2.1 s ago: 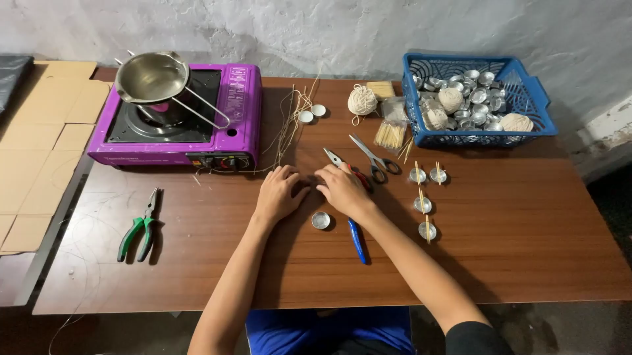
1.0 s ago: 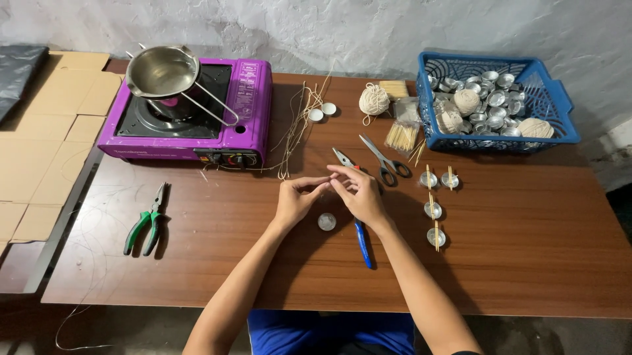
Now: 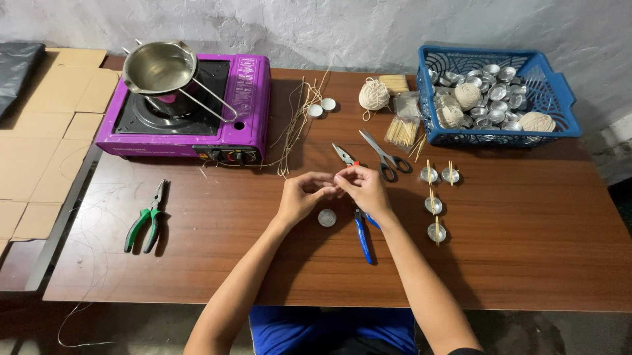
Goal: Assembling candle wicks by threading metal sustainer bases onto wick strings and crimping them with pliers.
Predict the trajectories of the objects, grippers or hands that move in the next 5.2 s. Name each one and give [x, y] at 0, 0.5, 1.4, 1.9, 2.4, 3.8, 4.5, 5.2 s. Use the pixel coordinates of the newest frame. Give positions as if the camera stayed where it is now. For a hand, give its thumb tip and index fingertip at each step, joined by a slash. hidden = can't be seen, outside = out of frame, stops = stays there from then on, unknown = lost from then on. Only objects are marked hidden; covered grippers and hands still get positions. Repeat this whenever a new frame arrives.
blue-handled wire cutters: [364, 229] [364, 229] [365, 226] [362, 193] [359, 192] [360, 200] [357, 219] [360, 219]
left hand: [337, 191]/[334, 177] [332, 185]/[331, 179] [331, 183]/[328, 176] [330, 185]/[330, 178] [330, 186]/[330, 179] [325, 180]/[321, 185] [289, 159]/[289, 156] [306, 168]/[305, 165]
right hand: [335, 178]/[336, 174] [337, 174]/[337, 172] [365, 246]/[384, 220] [358, 208]/[375, 192] [354, 204]/[366, 198] [354, 209]/[369, 202] [351, 231]/[374, 211] [392, 153]/[390, 145]

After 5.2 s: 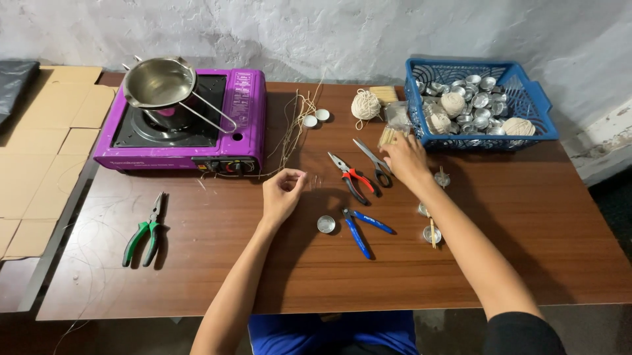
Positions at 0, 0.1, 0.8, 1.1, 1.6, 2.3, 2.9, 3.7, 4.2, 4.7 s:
pair of thin wooden sticks: hidden hidden hidden hidden hidden hidden [381, 155] [342, 177] [327, 184] [327, 182]
left hand: [305, 176]/[304, 174] [306, 177]/[305, 175] [307, 179]/[306, 177] [307, 178]/[306, 176] [307, 179]/[307, 176] [308, 179]/[307, 177] [308, 179]/[307, 177] [324, 186]/[323, 184] [330, 186]/[327, 182] [329, 182]/[327, 179]
right hand: [386, 161]/[384, 153] [384, 157]/[380, 149] [385, 154]/[382, 154] [386, 153]/[383, 150] [388, 152]/[390, 154] [378, 151]/[382, 150] [385, 154]/[388, 155] [342, 170]/[342, 162] [323, 176]/[327, 167] [328, 180]/[325, 179]

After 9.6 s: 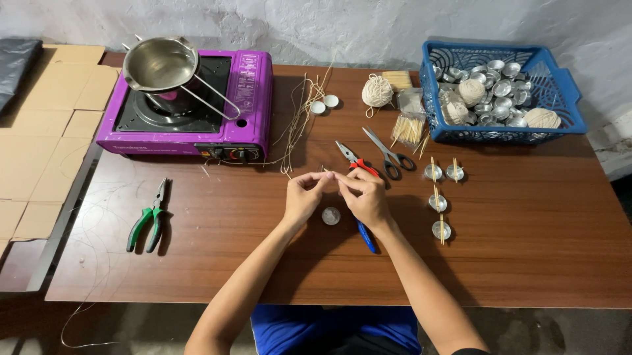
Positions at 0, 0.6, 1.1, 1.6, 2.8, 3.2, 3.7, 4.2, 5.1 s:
left hand: [333, 174]/[333, 174] [334, 174]/[331, 173] [331, 178]/[333, 178] [330, 175]/[330, 175] [327, 179]/[328, 179] [322, 183]/[322, 184] [325, 182]/[325, 178] [331, 181]/[333, 176] [334, 180]/[333, 176]

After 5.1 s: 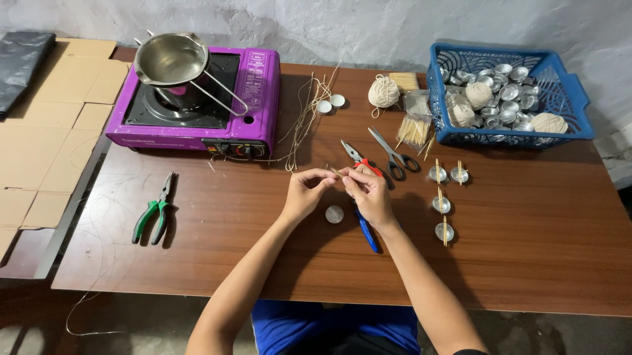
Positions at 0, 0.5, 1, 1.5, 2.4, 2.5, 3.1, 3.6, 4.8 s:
blue-handled wire cutters: [365, 227] [365, 227] [365, 227] [365, 227] [365, 227] [365, 227] [365, 227] [365, 227] [368, 213]
right hand: [346, 177]/[341, 168] [345, 177]/[338, 170] [345, 176]/[338, 168] [344, 178]/[339, 170] [345, 179]/[337, 174] [345, 179]/[338, 174] [344, 179]/[333, 176] [344, 180]/[333, 173] [365, 235]/[386, 210]

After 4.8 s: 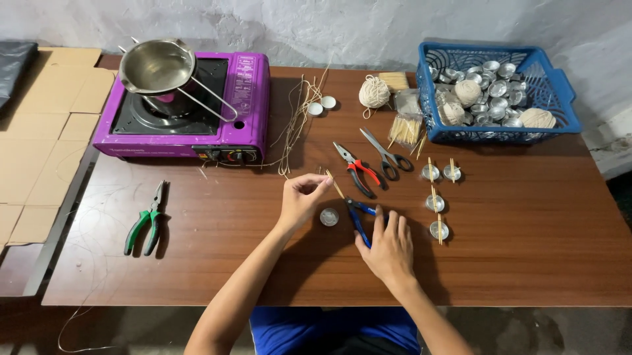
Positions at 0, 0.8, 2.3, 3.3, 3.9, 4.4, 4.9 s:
pair of thin wooden sticks: [336, 184] [343, 193] [343, 193] [315, 173] [318, 176] [329, 182] [334, 180]
left hand: [332, 181]/[333, 178] [342, 190]/[342, 185] [342, 188]/[341, 184] [311, 168]/[311, 167] [312, 169]/[315, 172] [329, 182]/[322, 170] [334, 183]/[334, 177]
right hand: [359, 236]/[380, 210] [364, 223]/[363, 217] [361, 217]/[355, 230] [360, 223]/[377, 205] [352, 210]/[371, 192] [333, 177]/[331, 171] [340, 173]/[340, 170]

